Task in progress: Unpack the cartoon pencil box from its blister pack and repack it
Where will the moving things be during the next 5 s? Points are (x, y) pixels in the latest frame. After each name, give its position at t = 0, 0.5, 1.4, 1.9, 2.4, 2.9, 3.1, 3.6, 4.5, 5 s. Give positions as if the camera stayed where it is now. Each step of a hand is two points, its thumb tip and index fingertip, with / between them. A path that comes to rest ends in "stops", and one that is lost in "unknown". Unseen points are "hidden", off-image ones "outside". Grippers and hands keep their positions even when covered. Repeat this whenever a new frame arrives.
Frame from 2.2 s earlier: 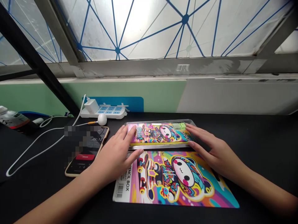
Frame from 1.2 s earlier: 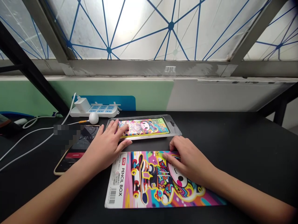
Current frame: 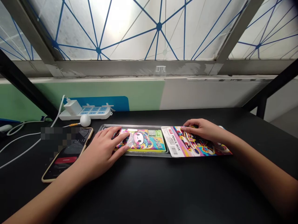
cartoon pencil box: (137, 140) (137, 140) (142, 151) (136, 150) hidden hidden hidden hidden (140, 143) (141, 142)
printed cardboard backing card: (196, 142) (203, 138) (188, 150) (171, 150) (153, 151) (153, 151) (153, 152) (153, 149) (143, 159) (146, 157)
clear plastic blister tray: (140, 142) (139, 142) (145, 153) (141, 152) hidden hidden hidden hidden (143, 143) (145, 143)
left hand: (126, 146)/(129, 133) (125, 147)/(129, 133) (133, 158)/(136, 132) (103, 133)/(114, 121) (105, 131)/(111, 121) (116, 136)/(110, 122) (116, 135)/(110, 121) (112, 128)/(108, 121) (127, 148)/(127, 130) (129, 156)/(132, 131)
right hand: (181, 129)/(183, 132) (186, 125)/(188, 127) (173, 134)/(176, 137) unknown

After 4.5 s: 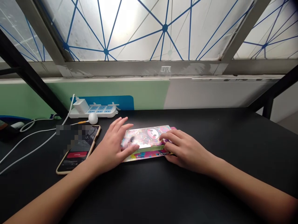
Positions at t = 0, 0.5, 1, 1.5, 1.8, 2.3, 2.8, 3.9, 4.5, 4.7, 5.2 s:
cartoon pencil box: (147, 139) (148, 139) (153, 135) (150, 145) (143, 145) (134, 145) (125, 145) (140, 137) (140, 137) (139, 135) (135, 131)
printed cardboard backing card: (149, 155) (153, 153) (154, 123) (150, 134) (149, 135) (152, 135) (161, 134) (181, 133) (190, 130) (191, 130) (204, 128)
clear plastic blister tray: (149, 140) (151, 140) (154, 137) hidden hidden hidden hidden (141, 141) (142, 139) (141, 137) (138, 132)
left hand: (135, 144)/(134, 127) (137, 151)/(139, 128) (132, 140)/(133, 116) (131, 144)/(132, 145) (134, 150)/(142, 136) (138, 150)/(133, 127) (138, 151)/(133, 127) (138, 151)/(136, 130) (139, 154)/(141, 135) (131, 145)/(137, 136) (130, 144)/(131, 132)
right hand: (167, 150)/(167, 152) (168, 144)/(166, 130) (173, 141)/(176, 126) (168, 142)/(166, 134) (165, 149)/(158, 135) (167, 154)/(156, 136) (174, 147)/(171, 137) (165, 150)/(159, 132) (162, 146)/(153, 132) (168, 140)/(156, 129) (186, 131)/(168, 124)

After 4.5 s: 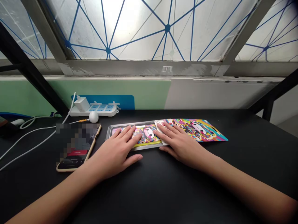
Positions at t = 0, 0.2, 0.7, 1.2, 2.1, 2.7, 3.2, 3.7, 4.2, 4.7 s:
cartoon pencil box: (141, 136) (139, 134) (136, 130) (144, 132) (142, 131) (144, 129) (144, 129) (145, 127) (137, 122) (153, 154)
printed cardboard backing card: (190, 131) (192, 131) (204, 128) (150, 164) (154, 160) (154, 163) stops
clear plastic blister tray: (142, 138) (141, 137) (137, 133) (146, 135) (145, 133) (141, 120) (141, 116) (141, 124) (141, 137) (141, 137)
left hand: (140, 154)/(141, 134) (132, 145)/(137, 136) (130, 144)/(131, 131) (135, 144)/(139, 134) (131, 141)/(137, 134) (134, 159)/(140, 132) (135, 158)/(139, 131) (134, 142)/(131, 117) (125, 127)/(124, 117) (122, 176)/(118, 143)
right hand: (162, 146)/(154, 132) (168, 141)/(156, 129) (186, 131)/(168, 125) (114, 206)/(114, 171) (122, 175)/(125, 168) (155, 121)/(158, 122) (157, 134)/(157, 122) (157, 134)/(160, 120) (157, 124)/(155, 118) (189, 158)/(185, 157)

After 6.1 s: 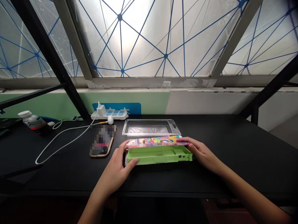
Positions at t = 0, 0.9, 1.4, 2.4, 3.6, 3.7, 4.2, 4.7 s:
cartoon pencil box: (159, 152) (158, 148) (154, 148) (157, 152) (150, 125) (150, 126) (151, 126) (148, 127)
printed cardboard backing card: (158, 154) (158, 154) (158, 154) (158, 154) (158, 154) (158, 154) (159, 150) (169, 162)
left hand: (135, 158)/(129, 141) (135, 155)/(131, 141) (133, 156)/(132, 137) (131, 154)/(131, 142) (133, 131)/(131, 122) (133, 131)/(131, 123) (145, 131)/(143, 123) (148, 132)/(144, 124)
right hand: (187, 144)/(178, 142) (175, 141)/(178, 139) (151, 140)/(154, 141) (182, 164)/(177, 140) (166, 131)/(165, 122) (166, 130)/(165, 122) (155, 151)/(150, 144) (154, 147)/(159, 146)

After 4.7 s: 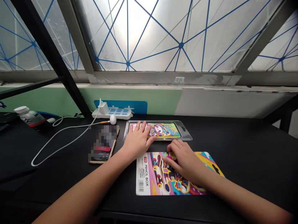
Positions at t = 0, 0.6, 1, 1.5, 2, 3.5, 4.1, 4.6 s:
cartoon pencil box: (156, 131) (154, 139) (155, 139) (156, 140) (168, 145) (172, 133) (160, 140) (165, 144)
printed cardboard backing card: (179, 174) (212, 151) (215, 148) (194, 151) (212, 154) (180, 141) (167, 155) (168, 128)
clear plastic blister tray: (159, 132) (157, 139) (162, 141) (165, 143) (173, 147) (165, 130) (158, 139) (163, 143)
left hand: (155, 137)/(151, 126) (153, 138)/(150, 136) (153, 140)/(150, 136) (159, 142)/(157, 139) (142, 123)/(145, 123) (149, 135)/(149, 135) (156, 150)/(152, 131) (162, 154)/(162, 129)
right hand: (164, 157)/(168, 155) (197, 137)/(205, 143) (202, 133)/(207, 139) (186, 133)/(191, 141) (202, 146)/(197, 137) (187, 138)/(194, 137) (177, 151)/(181, 153) (179, 144)/(179, 127)

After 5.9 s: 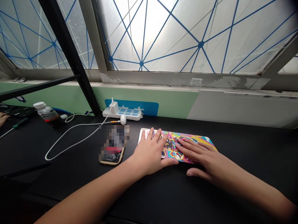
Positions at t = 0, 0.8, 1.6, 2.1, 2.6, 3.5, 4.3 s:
cartoon pencil box: hidden (152, 138) (168, 139) (174, 138) (173, 137) (192, 163) (198, 178)
printed cardboard backing card: (177, 147) (225, 161) outside (204, 183) stops
clear plastic blister tray: hidden (148, 137) (170, 140) (177, 140) (176, 129) (180, 136) (180, 136)
left hand: (180, 163)/(167, 135) (184, 166)/(175, 138) (167, 143)/(163, 132) (169, 140)/(168, 132) (170, 141)/(168, 132) (167, 161)/(178, 157) (165, 187)/(154, 143)
right hand: (188, 171)/(177, 146) (182, 163)/(176, 142) (249, 178)/(225, 158) (154, 187)/(149, 158) (185, 139)/(184, 133) (230, 174)/(220, 161) (229, 159)/(220, 162)

